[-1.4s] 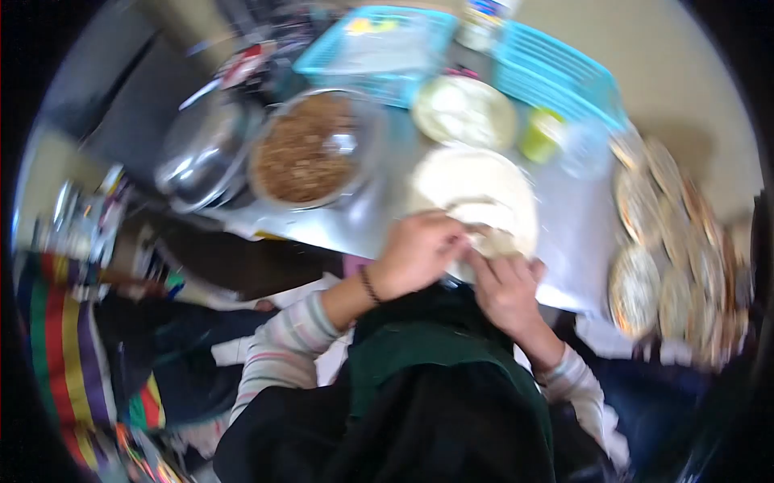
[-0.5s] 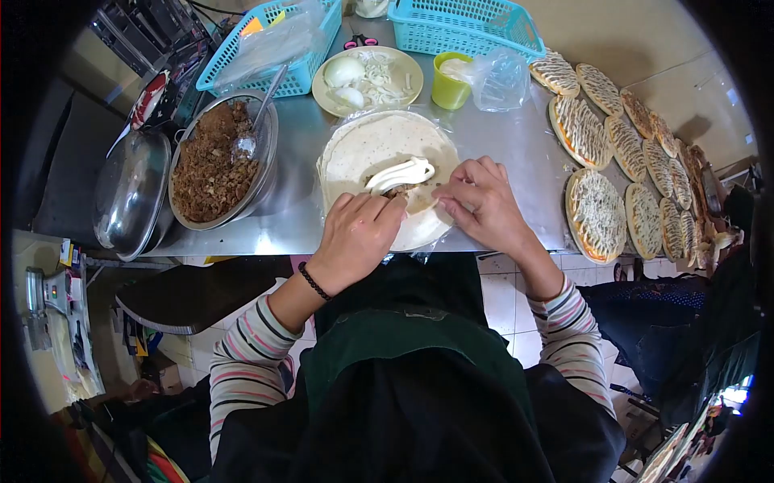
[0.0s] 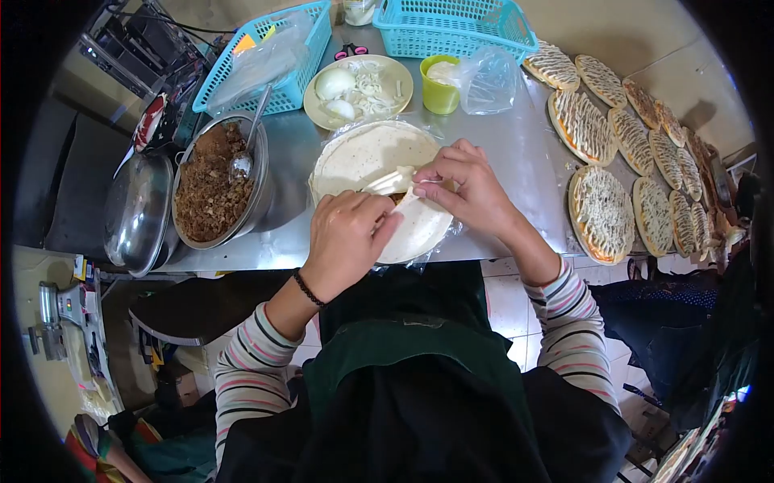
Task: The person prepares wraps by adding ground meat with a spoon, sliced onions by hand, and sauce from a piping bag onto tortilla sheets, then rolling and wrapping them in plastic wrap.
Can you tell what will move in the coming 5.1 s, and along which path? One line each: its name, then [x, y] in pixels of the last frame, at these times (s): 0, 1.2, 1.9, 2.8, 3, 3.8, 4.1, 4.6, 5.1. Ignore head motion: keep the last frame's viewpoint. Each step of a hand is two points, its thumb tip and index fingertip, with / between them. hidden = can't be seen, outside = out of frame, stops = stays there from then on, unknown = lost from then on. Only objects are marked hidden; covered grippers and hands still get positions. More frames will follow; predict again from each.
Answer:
filled tortilla wrap: [389, 187] [384, 189] [387, 187] [389, 186] [392, 189] [375, 170] [370, 161] [377, 164] [356, 169]
left hand: [393, 218]/[388, 210] [387, 215]/[384, 204] [383, 206]/[383, 203] [379, 198]/[379, 196] [382, 201]/[380, 198] [345, 183]/[341, 178] [345, 174]/[338, 170] [345, 173]/[339, 171] [339, 169]/[331, 148]
right hand: [422, 192]/[421, 183] [408, 211]/[404, 198] [416, 218]/[405, 205] [421, 246]/[408, 234] [434, 237]/[431, 214] [409, 157]/[413, 148] [401, 149]/[405, 139] [432, 219]/[403, 198] [381, 190]/[363, 156]

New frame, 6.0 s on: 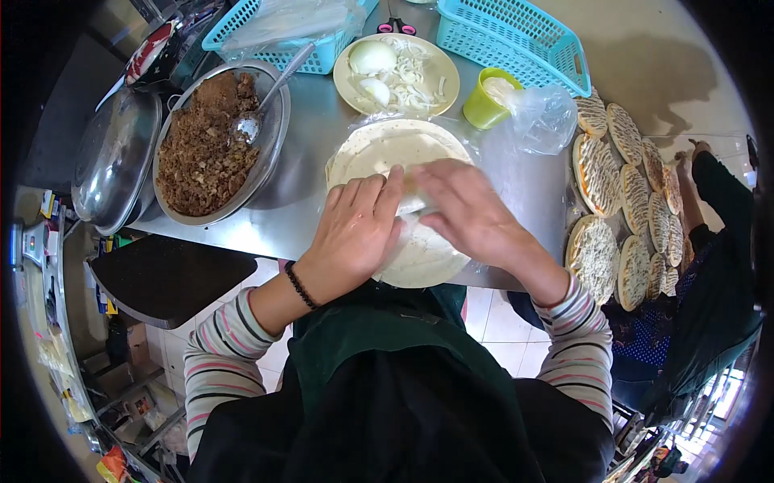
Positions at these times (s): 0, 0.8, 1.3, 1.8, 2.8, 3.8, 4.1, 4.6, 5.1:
filled tortilla wrap: [405, 187] [405, 182] [415, 183] [437, 181] [424, 171] [404, 190] [392, 197] stops
clear plastic wrap sheet: [414, 242] [414, 242] [414, 242] [414, 242] [414, 242] [395, 221] [378, 244] [408, 232] [408, 232]
left hand: [397, 226]/[398, 187] [397, 223]/[404, 192] [404, 238]/[409, 195] [432, 232]/[447, 186] [432, 223]/[453, 183] [357, 244]/[360, 212] [345, 236]/[353, 236] [356, 220]/[344, 201] [363, 228]/[371, 203]
right hand: [429, 217]/[417, 177] [429, 218]/[416, 186] [480, 207]/[481, 175] [465, 191]/[473, 197] [445, 221]/[453, 158] [425, 239]/[426, 178] [400, 260]/[371, 201] [395, 268]/[373, 202] [421, 249]/[403, 197]

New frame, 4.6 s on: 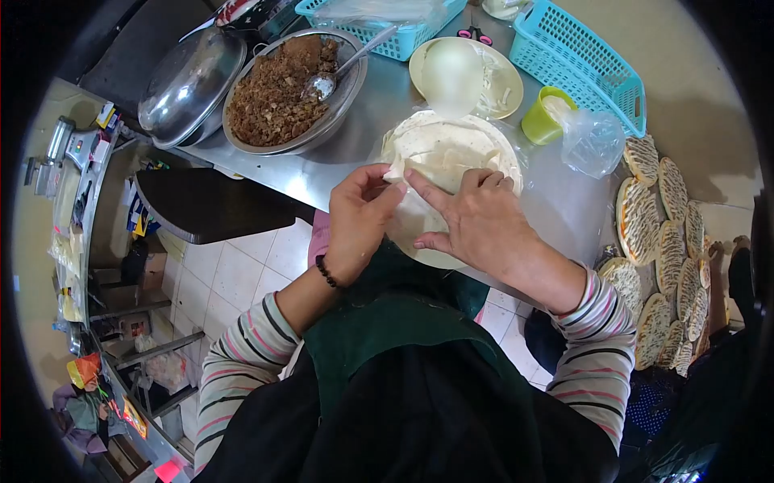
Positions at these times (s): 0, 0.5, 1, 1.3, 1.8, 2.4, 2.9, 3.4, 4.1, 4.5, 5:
filled tortilla wrap: [438, 175] [436, 171] [444, 174] [449, 175] [451, 175] [452, 153] [454, 153] [454, 160] [451, 156] [454, 146] [454, 132]
left hand: [400, 186]/[393, 168] [405, 195]/[417, 173] [406, 196]/[415, 166] [404, 191]/[409, 162] [415, 199]/[426, 168] [427, 141]/[427, 135] [410, 139]/[419, 120] [414, 158]/[428, 136] [417, 165]/[428, 145] [422, 162]/[431, 132] [420, 140]/[425, 90]
right hand: [424, 241]/[420, 174] [453, 229]/[448, 176] [491, 213]/[472, 172] [489, 214]/[496, 181] [485, 216]/[479, 177] [488, 161]/[472, 151] [491, 161]/[484, 140] [489, 164]/[481, 154] [489, 187]/[483, 156] [497, 169]/[484, 145] [494, 145]/[476, 122]

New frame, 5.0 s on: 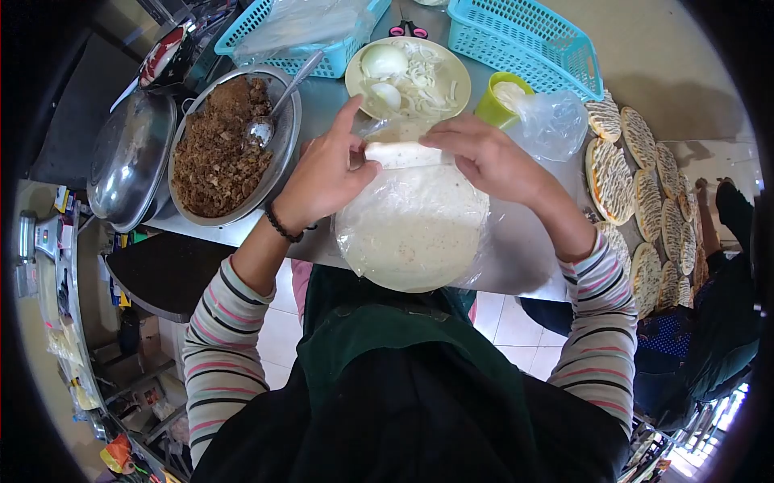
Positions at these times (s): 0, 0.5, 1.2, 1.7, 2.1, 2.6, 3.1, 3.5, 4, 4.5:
filled tortilla wrap: [408, 152] [403, 139] [438, 167] [402, 214] [398, 225] [402, 228] [405, 228] [407, 220] [399, 207] [403, 192]
clear plastic wrap sheet: [414, 217] [414, 217] [414, 217] [391, 249] [391, 251] [403, 240] [404, 236] [408, 225] [397, 212] [402, 195]
left hand: [374, 169]/[367, 113] [383, 215]/[413, 169] [370, 198]/[359, 136] [358, 274]/[359, 261] [353, 258]/[352, 255] [372, 261]/[356, 219] [366, 252]/[363, 238] [364, 220]/[359, 218] [379, 217]/[384, 191] [355, 174]/[353, 163]
right hand: [452, 156]/[428, 137] [428, 160]/[415, 129] [460, 181]/[443, 161] [438, 239]/[420, 209] [436, 265]/[428, 241] [452, 242]/[458, 236] [444, 262]/[439, 233] [449, 244]/[444, 227] [421, 217]/[403, 185] [450, 183]/[444, 170]

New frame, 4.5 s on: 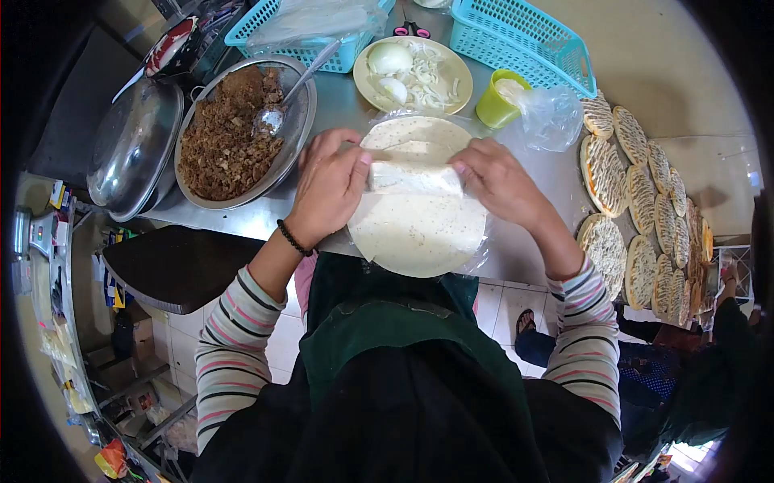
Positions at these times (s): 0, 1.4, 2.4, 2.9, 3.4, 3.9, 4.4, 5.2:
filled tortilla wrap: [414, 178] [421, 145] [426, 128] [428, 176] [432, 178] stops
clear plastic wrap sheet: [414, 179] [421, 146] [426, 128] [428, 176] [432, 178] stops
left hand: [367, 159]/[365, 150] [382, 164]/[386, 120] [399, 142]/[403, 120] [378, 191]/[380, 177] [385, 181]/[385, 176] [391, 180]/[384, 160] [399, 192]/[375, 142] [402, 196]/[379, 143]
right hand: [458, 170]/[452, 157] [456, 168]/[454, 129] [452, 139]/[444, 116] [483, 186]/[475, 162] [486, 190]/[477, 175] [484, 184]/[480, 182] [477, 189]/[482, 192] [474, 189]/[486, 155]

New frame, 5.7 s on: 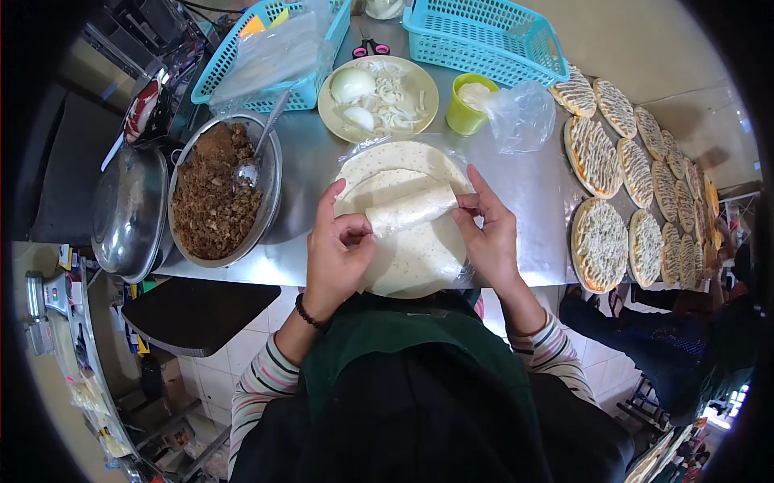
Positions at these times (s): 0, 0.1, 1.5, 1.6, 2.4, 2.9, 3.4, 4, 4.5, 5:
filled tortilla wrap: [411, 209] [411, 209] [409, 162] stops
clear plastic wrap sheet: [411, 209] [412, 209] [408, 163] [412, 163] [412, 163] [412, 163] [412, 163] hidden hidden hidden
clear plastic bag: hidden hidden hidden hidden [247, 63] [241, 68] [187, 247] [140, 287] [140, 297] [420, 73]
steel bowl of ground meat with spoon: [224, 190] [224, 190] [224, 190] [224, 190] [224, 190] [224, 190] [224, 190] [224, 190] [215, 195] [582, 186]
left hand: [371, 236]/[343, 183] [370, 236]/[343, 180] [366, 202]/[342, 164] [361, 203]/[336, 163] [329, 312]/[332, 304] [343, 343]/[349, 325] [140, 364]/[207, 265] [165, 303]/[168, 300] [156, 278]/[160, 266] [400, 55]/[430, 66]
right hand: [457, 211]/[469, 169] [457, 211]/[467, 170] [443, 180]/[451, 147] [452, 174]/[459, 141] [272, 62]/[258, 47] [267, 65]/[266, 64] [264, 331]/[230, 327] [272, 149]/[285, 156] [264, 179]/[263, 190] [619, 239]/[614, 232]

